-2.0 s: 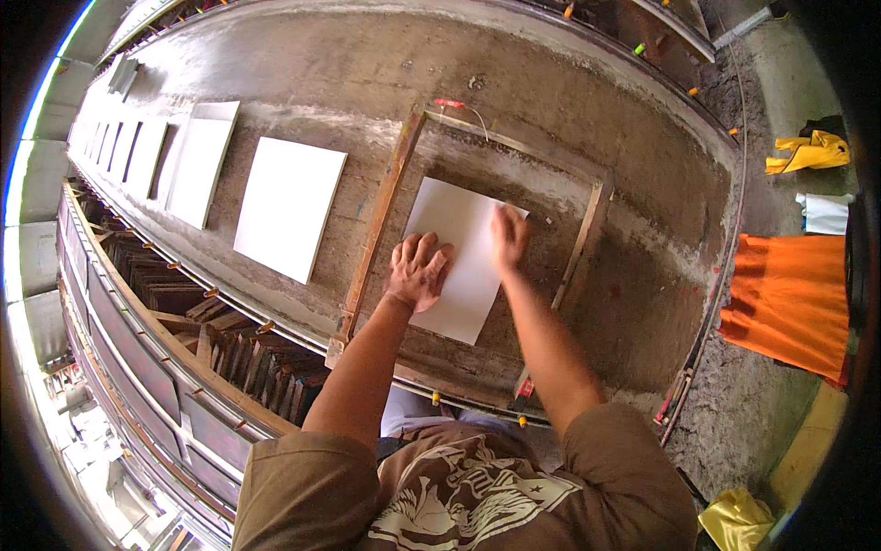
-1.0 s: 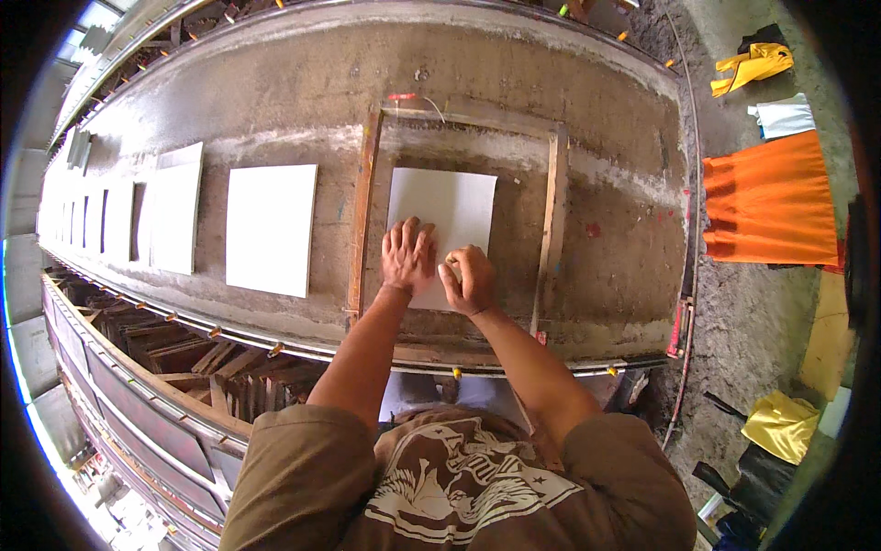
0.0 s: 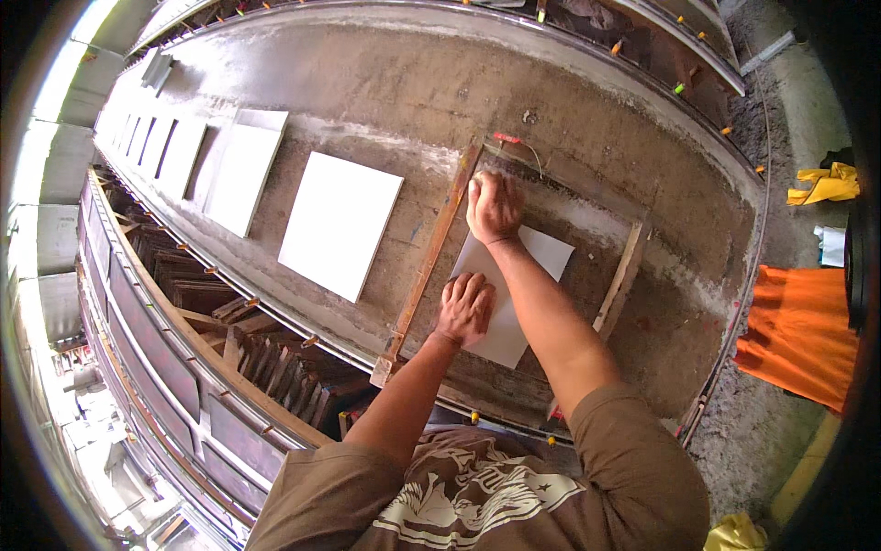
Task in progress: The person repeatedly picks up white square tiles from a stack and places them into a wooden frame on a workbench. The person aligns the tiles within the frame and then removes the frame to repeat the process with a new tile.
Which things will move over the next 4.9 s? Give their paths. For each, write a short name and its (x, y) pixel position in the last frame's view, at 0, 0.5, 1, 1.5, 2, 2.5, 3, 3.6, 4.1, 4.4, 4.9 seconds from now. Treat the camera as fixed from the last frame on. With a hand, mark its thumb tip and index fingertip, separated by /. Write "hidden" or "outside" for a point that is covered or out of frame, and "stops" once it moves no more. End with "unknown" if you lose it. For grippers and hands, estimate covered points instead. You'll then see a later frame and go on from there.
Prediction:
wooden frame: (512, 282) (512, 282) (512, 282) (512, 282) (514, 302) (522, 298) (523, 292) (630, 325) (636, 339) stops
left hand: (487, 308)/(492, 287) (486, 303)/(488, 283) (485, 296)/(485, 279) (495, 301)/(495, 280) (442, 307)/(434, 283) (424, 290)/(411, 270) (405, 273)/(401, 256) (544, 319)/(535, 298) (559, 345)/(549, 325) stops
right hand: (473, 182)/(478, 176) (527, 203)/(537, 192) (507, 299)/(517, 291) (511, 304)/(522, 295) (584, 348)/(608, 347) (574, 348)/(605, 341) (577, 347)/(605, 333) (662, 365)/(683, 354) (663, 378)/(684, 367) stops

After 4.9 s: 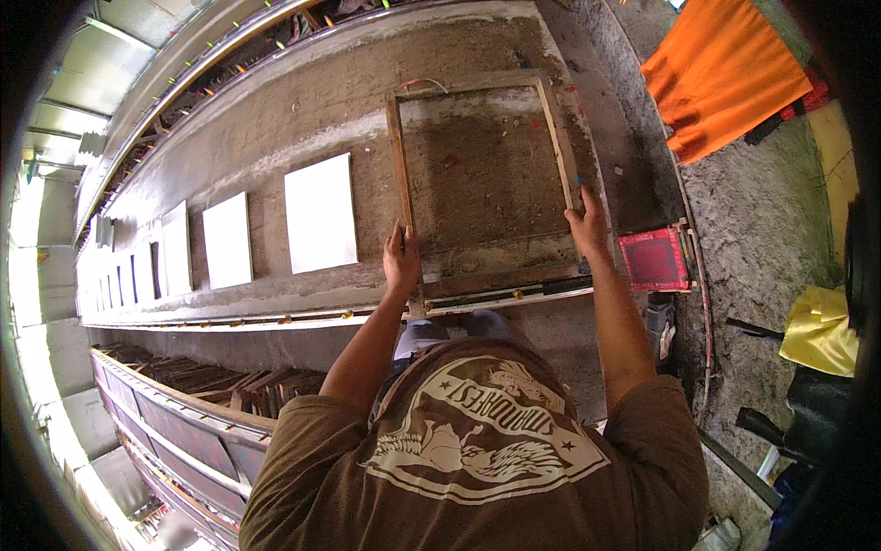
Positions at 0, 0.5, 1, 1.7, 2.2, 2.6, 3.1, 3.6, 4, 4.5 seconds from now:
small stack of white tiles: (176, 249) (176, 249) (176, 249) (176, 249) (176, 249) (176, 249) (183, 253) (196, 250) (194, 253) (191, 243)
left hand: (411, 233)/(398, 221) (410, 236)/(398, 223) (414, 240)/(405, 230) (325, 268)/(324, 261) (255, 290)/(254, 283) (216, 296)/(214, 294) (187, 270)/(175, 270) (190, 264)/(182, 264) (182, 266)/(188, 271) (183, 261)/(193, 265)
right hand: (566, 210)/(583, 186) (566, 210)/(583, 188) (569, 205)/(590, 184) (378, 256)/(379, 231) (282, 290)/(279, 270) (232, 291)/(234, 274) (212, 255)/(225, 238) (225, 249)/(239, 238) (222, 243)/(234, 233) (220, 232)/(227, 217)

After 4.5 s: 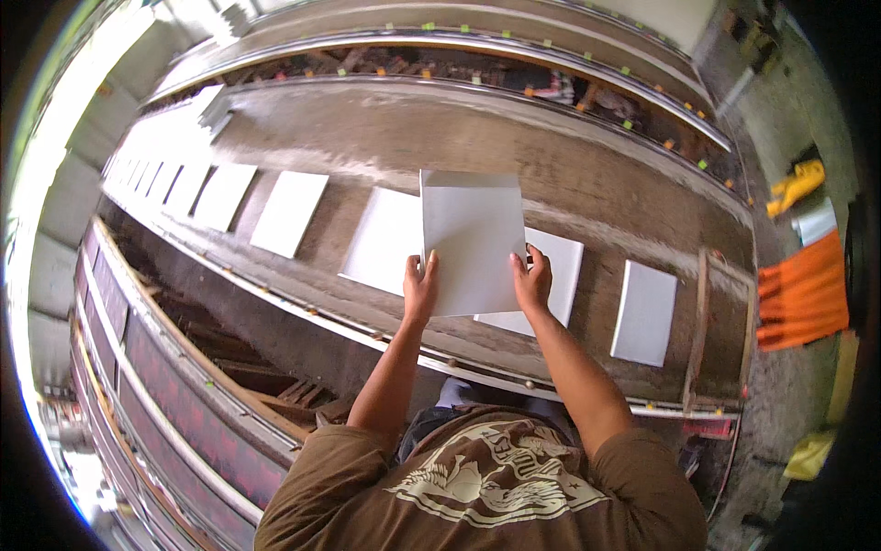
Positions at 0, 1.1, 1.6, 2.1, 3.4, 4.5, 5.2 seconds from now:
small stack of white tiles: (474, 244) (633, 309) (635, 315) (640, 307) stops
white square tile: hidden hidden (642, 315) (709, 320) (711, 335) stops
left hand: (435, 255)/(428, 264) (610, 315)/(589, 298) (611, 328)/(596, 302) (679, 322)/(676, 297) (686, 344)/(681, 326) (688, 345)/(675, 334) (704, 341)/(705, 319)
right hand: (513, 257)/(528, 247) (642, 329)/(654, 324) (650, 325)/(664, 317) (703, 324)/(719, 309) (703, 341)/(718, 334) (702, 344)/(718, 337) (712, 332)/(724, 320)

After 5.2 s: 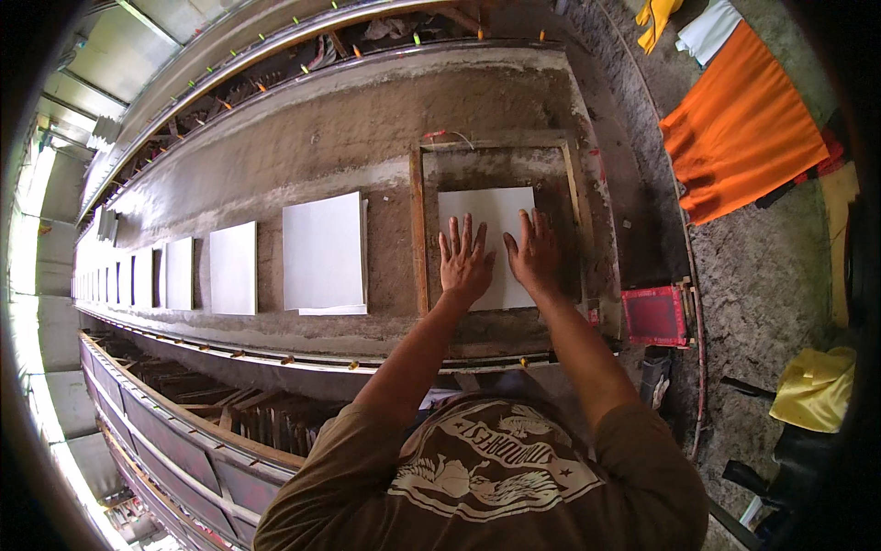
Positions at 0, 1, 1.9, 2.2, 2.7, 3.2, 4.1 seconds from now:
left hand: (491, 254)/(479, 224) (499, 267)/(486, 235) (497, 262)/(487, 230) (497, 260)/(478, 232) (494, 262)/(478, 234) (491, 263)/(479, 245) (492, 258)/(476, 236)
right hand: (509, 237)/(527, 214) (448, 191)/(457, 205) (517, 261)/(526, 275) (510, 245)/(517, 260) (432, 178)/(440, 193) (497, 178)/(502, 194) (510, 249)/(518, 259)

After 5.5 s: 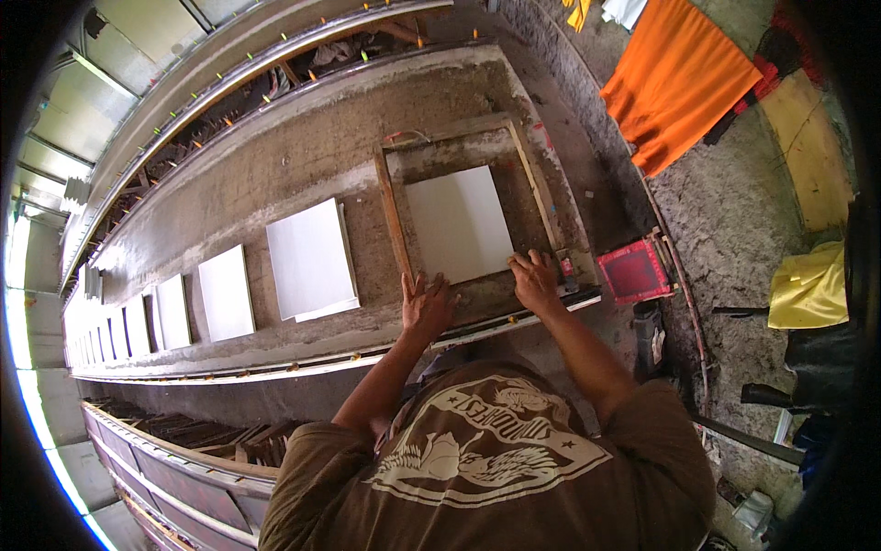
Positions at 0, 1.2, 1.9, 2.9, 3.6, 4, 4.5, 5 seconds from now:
wooden frame: (468, 223) (468, 223) (468, 223) (468, 223) (469, 224) (474, 202) (517, 177) (557, 178)
left hand: (455, 300)/(446, 279) (465, 283)/(447, 257) (469, 263)/(446, 256) (414, 259)/(384, 259) (397, 248)/(391, 259) (388, 252)/(400, 265) (444, 244)/(452, 251) (513, 259)/(500, 261)
right hand: (521, 273)/(512, 259) (483, 195)/(487, 173) (439, 212)/(428, 192) (526, 212)/(541, 180) (539, 228)/(551, 201) (558, 209)/(571, 179) (594, 179)/(600, 148) (617, 165)/(616, 133)

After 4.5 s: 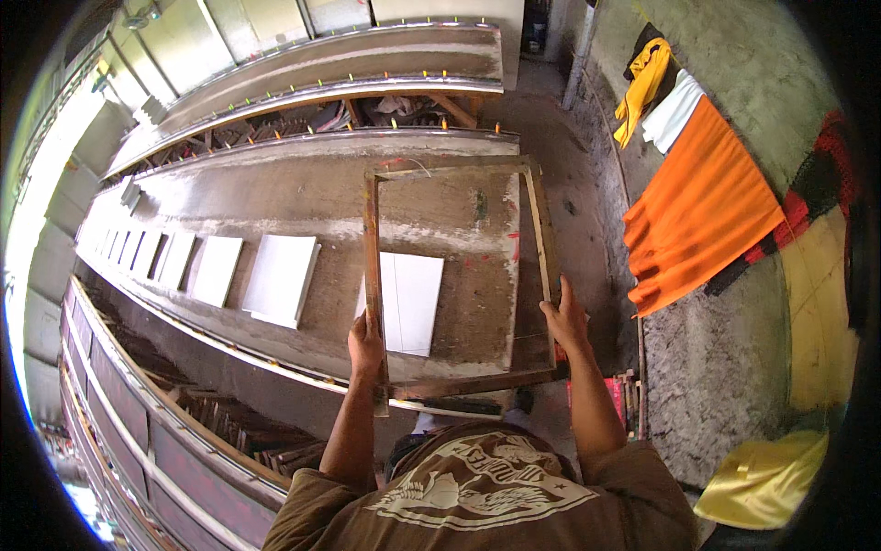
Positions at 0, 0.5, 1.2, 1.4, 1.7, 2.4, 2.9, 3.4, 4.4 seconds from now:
wooden frame: (458, 278) (497, 291) (525, 246) (535, 229) (518, 201) (497, 154) (467, 146) (443, 151) (465, 178)
left hand: (369, 311)/(379, 320) (421, 348)/(416, 346) (473, 315)/(455, 290) (492, 296)/(474, 273) (484, 271)/(464, 251) (485, 212)/(464, 198) (493, 201)/(472, 197) (489, 196)/(472, 200) (528, 186)/(532, 200)
right hand: (542, 304)/(564, 274) (579, 296)/(592, 263) (593, 250)/(594, 216) (596, 228)/(595, 195) (581, 198)/(575, 168) (546, 141)/(535, 118) (498, 116)/(479, 100) (454, 113)/(432, 103) (418, 146)/(398, 151)

